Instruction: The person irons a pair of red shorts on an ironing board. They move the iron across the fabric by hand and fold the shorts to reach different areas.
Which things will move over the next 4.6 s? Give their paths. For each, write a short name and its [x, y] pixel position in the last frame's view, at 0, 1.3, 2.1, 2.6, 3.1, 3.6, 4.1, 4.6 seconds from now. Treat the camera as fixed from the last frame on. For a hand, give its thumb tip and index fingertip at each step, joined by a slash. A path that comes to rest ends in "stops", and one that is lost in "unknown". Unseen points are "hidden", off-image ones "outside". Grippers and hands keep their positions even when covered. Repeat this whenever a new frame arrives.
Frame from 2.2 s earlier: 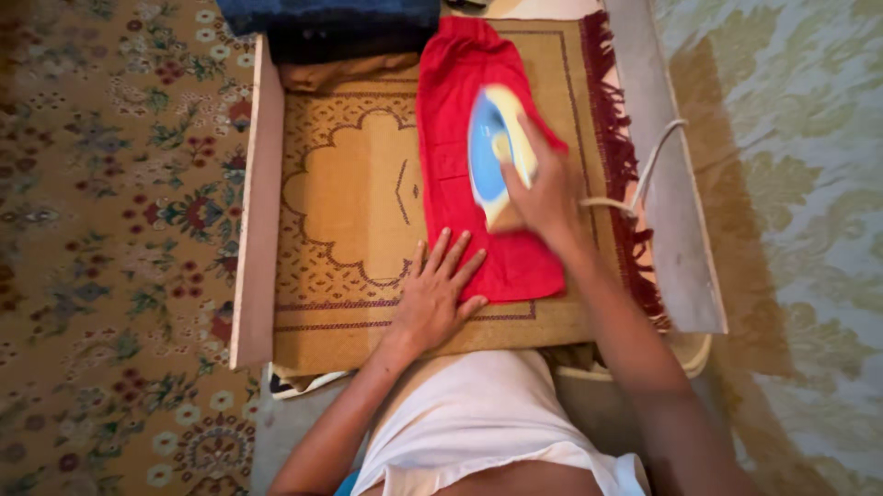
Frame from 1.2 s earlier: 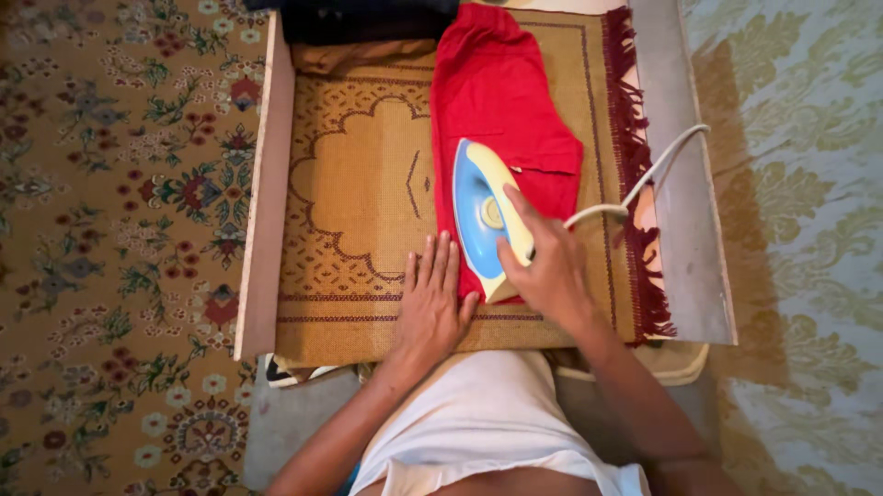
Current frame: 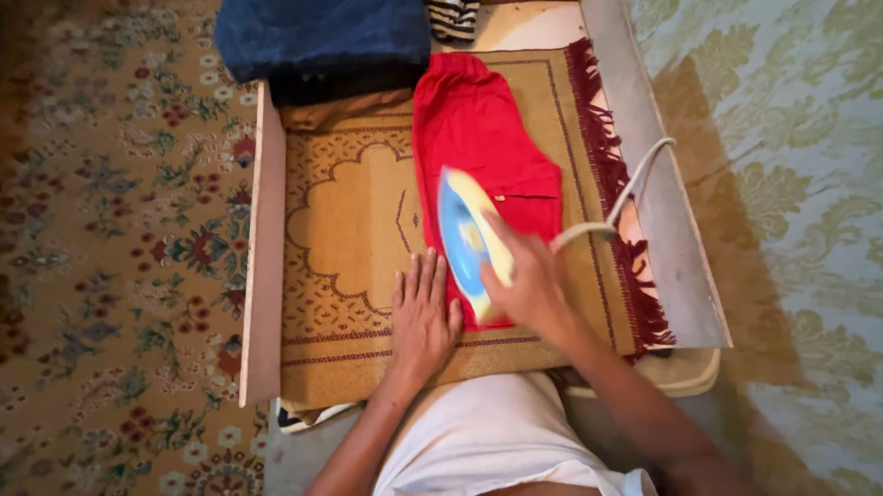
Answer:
blue and cream iron: [476, 244] [515, 202] [531, 244] [490, 211] [453, 168] [457, 137] [556, 87] [585, 53]
left hand: [455, 302]/[438, 257] [541, 337]/[546, 284] [483, 306]/[479, 262] [478, 305]/[445, 248] [481, 306]/[437, 250] [488, 332]/[461, 276] [473, 301]/[431, 258] [465, 266]/[435, 255]
right hand: [487, 268]/[491, 216] [522, 211]/[524, 157] [545, 266]/[554, 212] [502, 226]/[510, 172] [460, 175]/[466, 122] [465, 136]/[468, 79] [567, 107]/[567, 82] [548, 105]/[574, 80]

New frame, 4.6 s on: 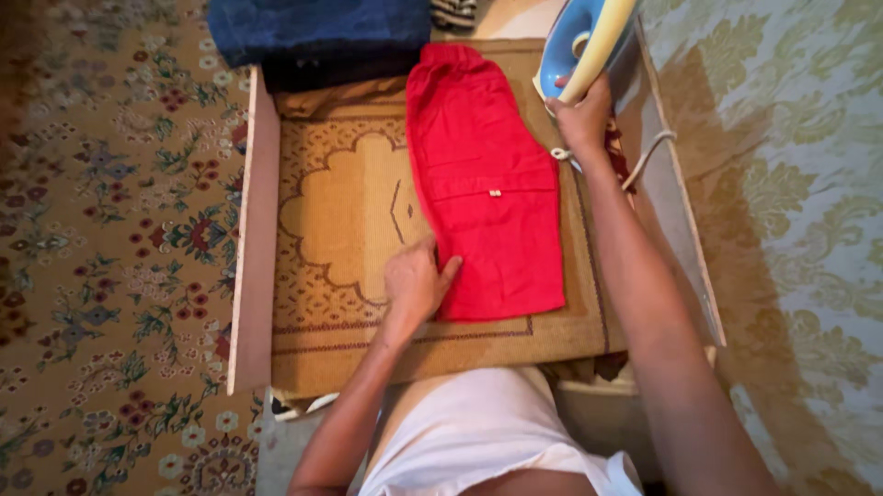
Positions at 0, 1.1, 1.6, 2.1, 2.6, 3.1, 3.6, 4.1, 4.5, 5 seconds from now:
blue and cream iron: [585, 48] [579, 46] [579, 46] [579, 46] [579, 46] [579, 46] [579, 46] [564, 76] [458, 171] [444, 180]
red shorts: [484, 183] [444, 155] [457, 188] [484, 162] [480, 192] [479, 195] [474, 176] stops
left hand: [460, 262]/[430, 250] [451, 288]/[447, 240] [524, 330]/[541, 283] [462, 253]/[414, 214] [459, 281]/[415, 229] [452, 110]/[414, 108] [484, 155]/[458, 105] [453, 205]/[420, 157] [429, 194]/[416, 157] [422, 195]/[414, 160]
right hand: [548, 101]/[574, 76] [447, 45]/[447, 12] [513, 106]/[506, 73] [511, 163]/[563, 108] [532, 248]/[543, 240] [491, 93]/[522, 59] [560, 109]/[600, 96] [581, 96]/[595, 75] [466, 147]/[472, 111] [453, 158]/[455, 121]

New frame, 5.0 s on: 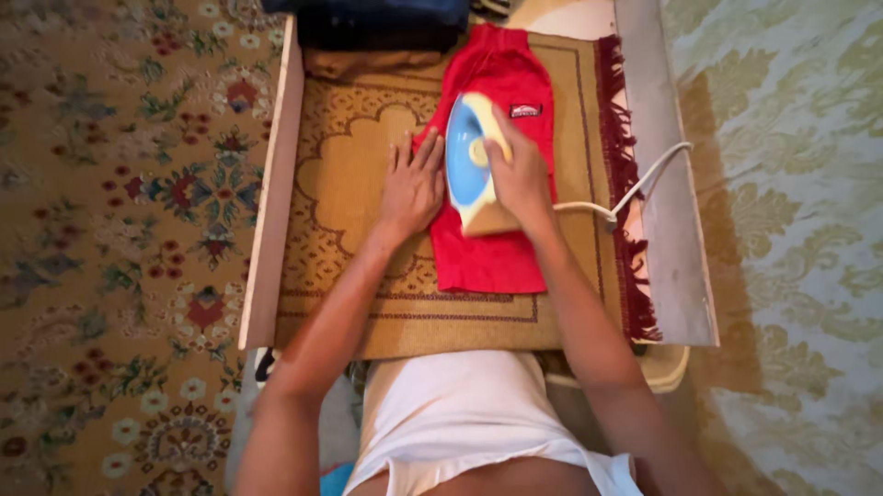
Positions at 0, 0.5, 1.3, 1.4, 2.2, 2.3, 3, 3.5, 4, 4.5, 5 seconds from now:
blue and cream iron: [479, 161] [486, 206] [510, 168] [527, 199] [538, 155] [535, 134] [533, 130] [493, 123] [547, 217] [544, 166] [503, 146]
left hand: [442, 176]/[438, 139] [435, 213]/[434, 141] [440, 235]/[441, 146] [447, 236]/[447, 143] [486, 228]/[466, 159] [485, 226]/[464, 159] [486, 228]/[466, 160] [485, 228]/[453, 153] [486, 265]/[465, 162] [472, 286]/[469, 171] [451, 283]/[444, 165]
right hand: [487, 143]/[493, 107] [495, 193]/[504, 153] [519, 155]/[528, 120] [534, 184]/[543, 145] [544, 133]/[553, 102] [540, 107]/[548, 76] [537, 99]/[550, 71] [496, 96]/[502, 66] [558, 210]/[566, 178] [552, 151]/[560, 118] [511, 128]/[521, 99]

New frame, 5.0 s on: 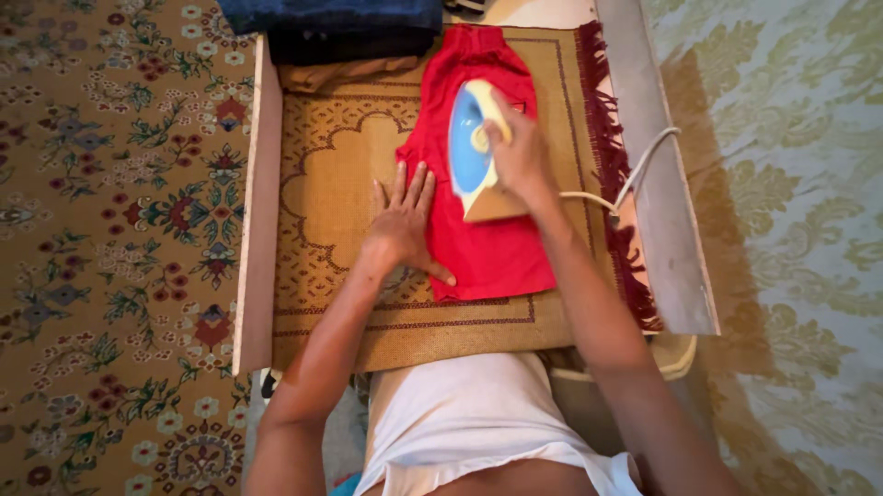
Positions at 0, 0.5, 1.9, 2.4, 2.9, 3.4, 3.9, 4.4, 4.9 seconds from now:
blue and cream iron: [481, 147] [461, 179] [514, 157] [529, 173] [533, 167] [513, 140] [472, 140] [474, 237] [468, 174]
left hand: [444, 290]/[426, 171] [430, 279]/[405, 160] [429, 285]/[410, 168] [429, 285]/[407, 167] [429, 284]/[405, 162] [427, 288]/[406, 167] [431, 282]/[406, 162] [426, 285]/[404, 165] [427, 288]/[406, 168]
right hand: [488, 128]/[496, 96] [461, 157]/[469, 118] [516, 132]/[521, 106] [539, 157]/[542, 131] [545, 148]/[548, 118] [522, 114]/[525, 84] [478, 112]/[484, 85] [483, 229]/[484, 194] [472, 152]/[473, 118]

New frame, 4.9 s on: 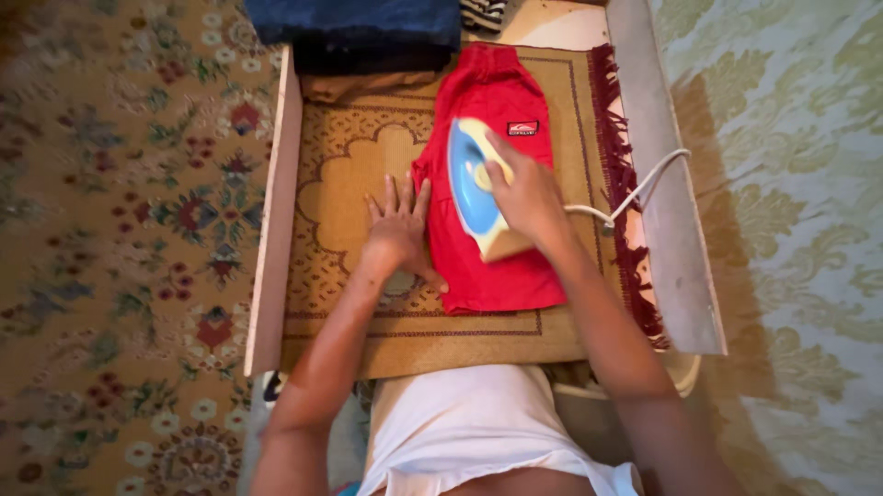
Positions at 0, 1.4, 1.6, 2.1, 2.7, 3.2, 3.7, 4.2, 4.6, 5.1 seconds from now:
blue and cream iron: [483, 185] [551, 218] [545, 178] [548, 228] [481, 169] [473, 167] [468, 213] [501, 194] [542, 231] [543, 175]
left hand: [438, 295]/[421, 177] [437, 298]/[422, 180] [439, 296]/[423, 177] [440, 298]/[423, 179] [446, 299]/[427, 183] [448, 298]/[425, 178] [443, 293]/[424, 177] [448, 291]/[433, 180] [454, 298]/[440, 189] [484, 312]/[486, 216]
right hand: [488, 163]/[489, 130] [562, 201]/[567, 172] [553, 149]/[560, 122] [562, 216]/[565, 183] [484, 142]/[490, 107] [474, 141]/[483, 105] [474, 200]/[477, 165] [502, 178]/[509, 141] [552, 221]/[560, 191] [543, 144]/[551, 112]

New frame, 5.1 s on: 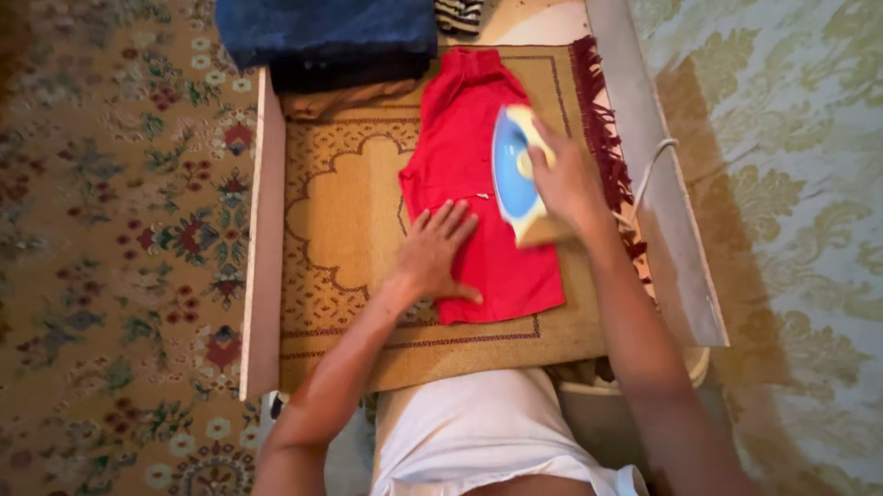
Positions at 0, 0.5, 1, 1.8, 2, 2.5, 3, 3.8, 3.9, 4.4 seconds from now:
blue and cream iron: [528, 174] [500, 146] [465, 155] [525, 176] [527, 138] [539, 240] [523, 229] [462, 164] [459, 159] [455, 212]
left hand: [479, 312]/[476, 217] [466, 242]/[426, 176] [465, 244]/[423, 175] [470, 265]/[435, 190] [512, 307]/[515, 244] [499, 281]/[510, 252] [473, 302]/[452, 199] [432, 263]/[415, 178] [437, 273]/[411, 175] [432, 289]/[409, 176]
right hand: [527, 142]/[532, 111] [503, 119]/[506, 88] [466, 126]/[469, 97] [530, 152]/[530, 125] [531, 108]/[533, 82] [547, 227]/[547, 194] [528, 209]/[527, 172] [464, 134]/[465, 109] [454, 125]/[460, 95] [455, 191]/[457, 158]

